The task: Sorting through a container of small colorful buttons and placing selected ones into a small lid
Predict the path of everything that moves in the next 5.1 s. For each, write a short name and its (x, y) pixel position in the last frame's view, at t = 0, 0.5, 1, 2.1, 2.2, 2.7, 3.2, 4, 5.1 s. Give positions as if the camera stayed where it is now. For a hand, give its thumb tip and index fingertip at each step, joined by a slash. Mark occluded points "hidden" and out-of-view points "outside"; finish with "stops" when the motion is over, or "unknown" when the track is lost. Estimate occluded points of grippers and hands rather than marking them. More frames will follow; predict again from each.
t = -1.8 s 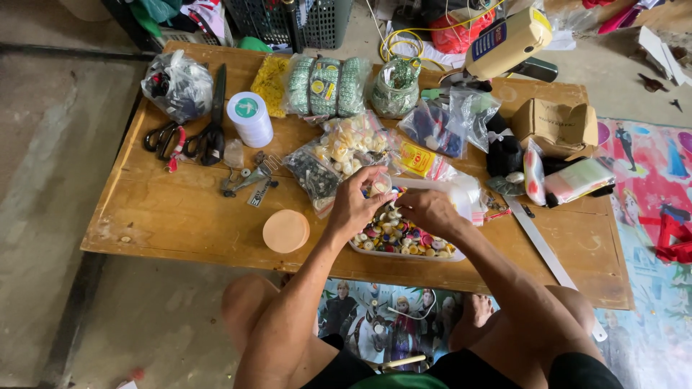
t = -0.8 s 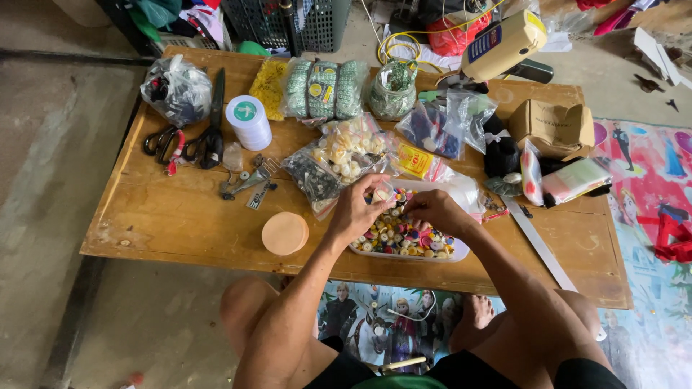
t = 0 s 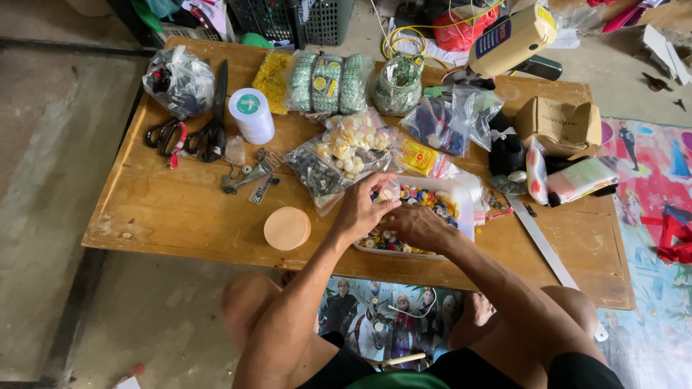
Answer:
small clear zip bag of cream buttons: (386, 193) (386, 195) (403, 204) (402, 209) (403, 209) (398, 210) (395, 207) (360, 156) (376, 144)
left hand: (399, 204)/(396, 177) (398, 205)/(395, 180) (414, 215)/(416, 188) (411, 197)/(412, 188) (412, 199)/(413, 196) (403, 195)/(405, 195) (398, 204)/(401, 206) (335, 160)/(343, 165) (402, 199)/(400, 205)
right hand: (386, 233)/(380, 231) (395, 226)/(395, 226) (415, 195)/(412, 187) (417, 193)/(418, 191) (417, 192)/(417, 192) (411, 200)/(410, 195) (403, 207)/(404, 201) (383, 146)/(378, 148) (479, 198)/(480, 196)

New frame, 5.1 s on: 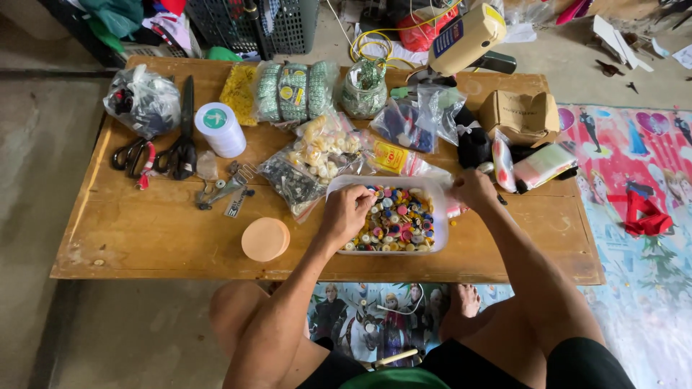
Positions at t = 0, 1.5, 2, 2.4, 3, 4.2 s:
small clear zip bag: (454, 194) (374, 222) (380, 216) (380, 210) (382, 211) (368, 206)
left hand: (374, 197)/(373, 203) (389, 208)/(373, 208) (398, 214)/(380, 214) (400, 220)/(404, 216) (382, 220)/(381, 223) (395, 220)/(392, 196)
right hand: (452, 190)/(453, 188) (387, 213)/(386, 203) (387, 212)/(390, 209) (389, 208)/(387, 205) (391, 206)/(385, 202) (382, 209)/(379, 208)

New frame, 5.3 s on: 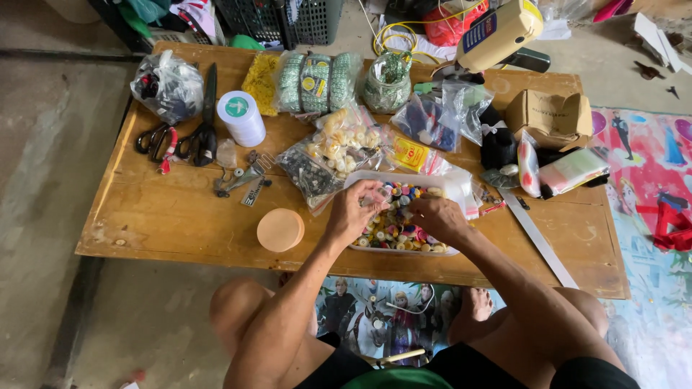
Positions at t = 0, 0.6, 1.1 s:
small clear zip bag: (373, 199) (385, 203) (391, 207)
left hand: (388, 208)/(384, 188) (402, 212)/(401, 193) (399, 216)/(402, 196)
right hand: (409, 220)/(412, 214) (419, 194)/(417, 189) (401, 219)/(399, 211)

